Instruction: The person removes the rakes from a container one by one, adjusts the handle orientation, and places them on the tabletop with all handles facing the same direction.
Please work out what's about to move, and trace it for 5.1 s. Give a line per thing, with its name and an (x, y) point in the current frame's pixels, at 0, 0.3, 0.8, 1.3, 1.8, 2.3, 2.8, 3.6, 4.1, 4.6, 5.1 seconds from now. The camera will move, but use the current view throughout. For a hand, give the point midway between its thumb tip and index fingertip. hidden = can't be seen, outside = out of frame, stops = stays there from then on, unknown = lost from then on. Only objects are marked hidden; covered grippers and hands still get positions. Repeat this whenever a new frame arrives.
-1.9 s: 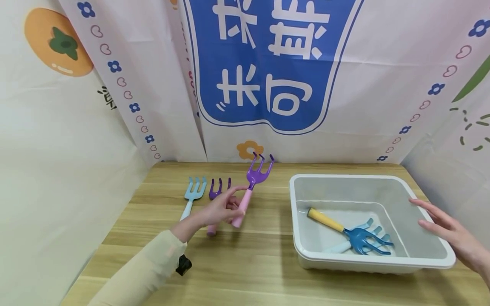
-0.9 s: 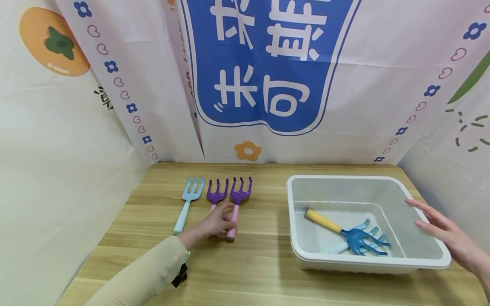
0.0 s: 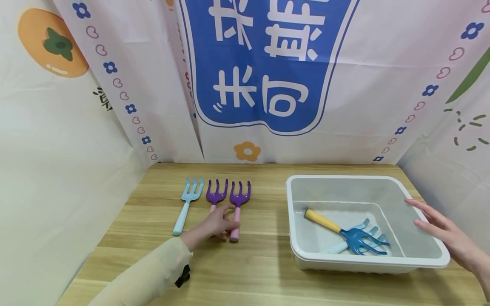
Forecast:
left hand: (231, 215) (230, 210) (250, 201) (284, 187) (318, 187) (343, 197) (346, 211) (327, 225) (323, 228) (320, 230) (317, 228)

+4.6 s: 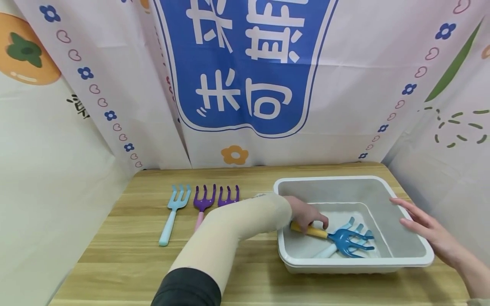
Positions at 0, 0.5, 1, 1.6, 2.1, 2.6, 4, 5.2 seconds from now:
blue rake with yellow handle: (331, 236) (328, 233) (328, 228) (327, 227) (332, 222) (336, 208) (270, 177) (245, 207)
left hand: (308, 232) (306, 230) (307, 227) (308, 226) (311, 222) (315, 211) (260, 190) (239, 217)

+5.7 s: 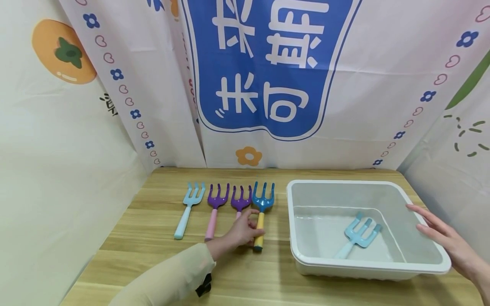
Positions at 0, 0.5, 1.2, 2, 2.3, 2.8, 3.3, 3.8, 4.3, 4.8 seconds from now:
left hand: (256, 222) (257, 220) (258, 222) (263, 215) (272, 202) (297, 190) (327, 202) (342, 223) (345, 238) (344, 249)

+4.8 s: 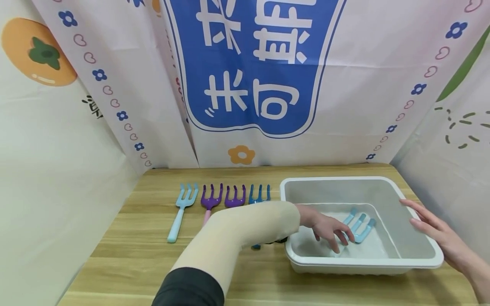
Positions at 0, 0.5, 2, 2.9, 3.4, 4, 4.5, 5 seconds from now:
light blue rake: (346, 238) (342, 234) (339, 237) (339, 231) (342, 206) (326, 187) (279, 167) (229, 194)
left hand: (339, 247) (332, 237) (317, 235) (320, 232) (322, 212) (308, 199) (268, 181) (220, 207)

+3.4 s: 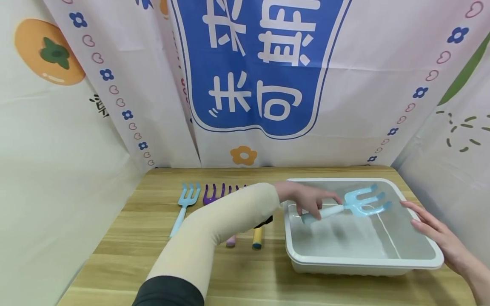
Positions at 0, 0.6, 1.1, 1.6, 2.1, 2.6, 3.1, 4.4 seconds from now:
light blue rake: (344, 207) (327, 187) (281, 167) (232, 192) (202, 223) (183, 252) (167, 265) (166, 271)
left hand: (324, 212) (310, 199) (271, 181) (223, 206) (194, 236) (176, 266) (156, 282) (154, 286)

